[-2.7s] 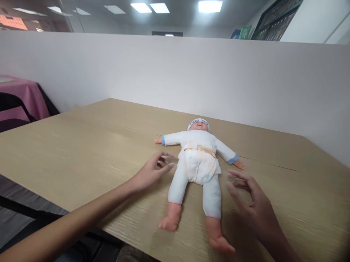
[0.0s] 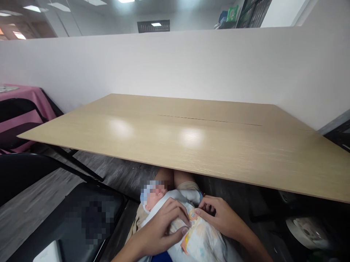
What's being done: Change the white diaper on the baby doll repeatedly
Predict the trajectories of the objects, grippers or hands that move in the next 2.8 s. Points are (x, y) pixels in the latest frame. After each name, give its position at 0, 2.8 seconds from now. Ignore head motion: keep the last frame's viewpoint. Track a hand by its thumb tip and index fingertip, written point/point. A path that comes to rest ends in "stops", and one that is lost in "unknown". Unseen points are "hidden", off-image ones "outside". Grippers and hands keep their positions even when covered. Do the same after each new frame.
left hand: (188, 231)/(190, 226) outside/(214, 236)

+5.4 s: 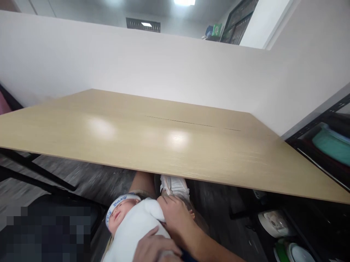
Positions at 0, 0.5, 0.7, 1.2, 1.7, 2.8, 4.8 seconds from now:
baby doll in white outfit: (141, 231) (133, 227) (133, 223) (191, 200) (181, 165) (180, 122) (180, 123)
white diaper: (175, 187) (175, 187) (175, 187) hidden hidden hidden (175, 199)
right hand: (160, 215)/(159, 206) (146, 233)/(149, 218) (149, 230)/(155, 216) (212, 178)/(217, 180) (210, 164)/(210, 162) (197, 125)/(200, 127) unknown

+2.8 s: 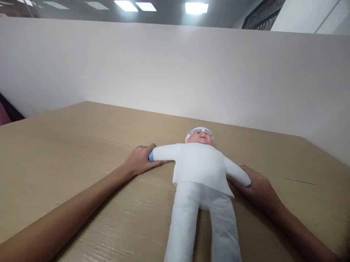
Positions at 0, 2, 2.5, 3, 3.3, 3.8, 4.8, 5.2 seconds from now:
baby doll in white outfit: (201, 182) outside outside outside outside outside (212, 210) (253, 232)
left hand: (166, 160)/(155, 154) outside unknown

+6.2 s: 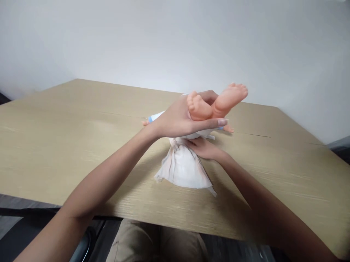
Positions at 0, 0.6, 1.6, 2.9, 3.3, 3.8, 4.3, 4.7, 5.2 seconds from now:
baby doll in white outfit: (200, 116) (193, 143) (189, 133) (185, 131) stops
white diaper: (183, 162) (183, 165) (183, 165) (185, 141) (186, 147) (185, 147) (186, 146) (186, 145) (185, 140)
left hand: (229, 122)/(222, 116) (202, 181)/(208, 154) (169, 181)/(170, 168) (177, 115)/(170, 120) (208, 133)/(204, 129) (208, 141)/(205, 130) (205, 141)/(204, 127) (203, 135)/(204, 119) (159, 130)/(159, 130)
right hand: (186, 141)/(182, 140) (202, 158)/(198, 140) (201, 187)/(196, 166) (213, 134)/(214, 139) (210, 144)/(215, 145) (211, 142)/(218, 150) (200, 128)/(205, 135) (204, 146)/(199, 132) (186, 130)/(184, 128)

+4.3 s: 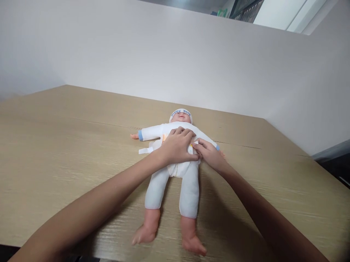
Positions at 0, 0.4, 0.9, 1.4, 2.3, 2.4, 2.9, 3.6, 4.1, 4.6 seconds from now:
left hand: (198, 155)/(197, 140) (196, 149)/(197, 132) (150, 143)/(150, 142) (153, 136)/(143, 143) (168, 135)/(165, 136) (167, 134)/(164, 135) (171, 185)/(166, 187) (173, 169)/(167, 170) (172, 168)/(165, 165) (171, 166)/(163, 156)
right hand: (193, 142)/(198, 149) (197, 162)/(191, 146) (179, 144)/(176, 142) (162, 145)/(163, 140) (173, 137)/(167, 127) (177, 136)/(170, 126) (185, 189)/(183, 193) (180, 178)/(181, 174) (184, 169)/(191, 163) (186, 169)/(188, 169)

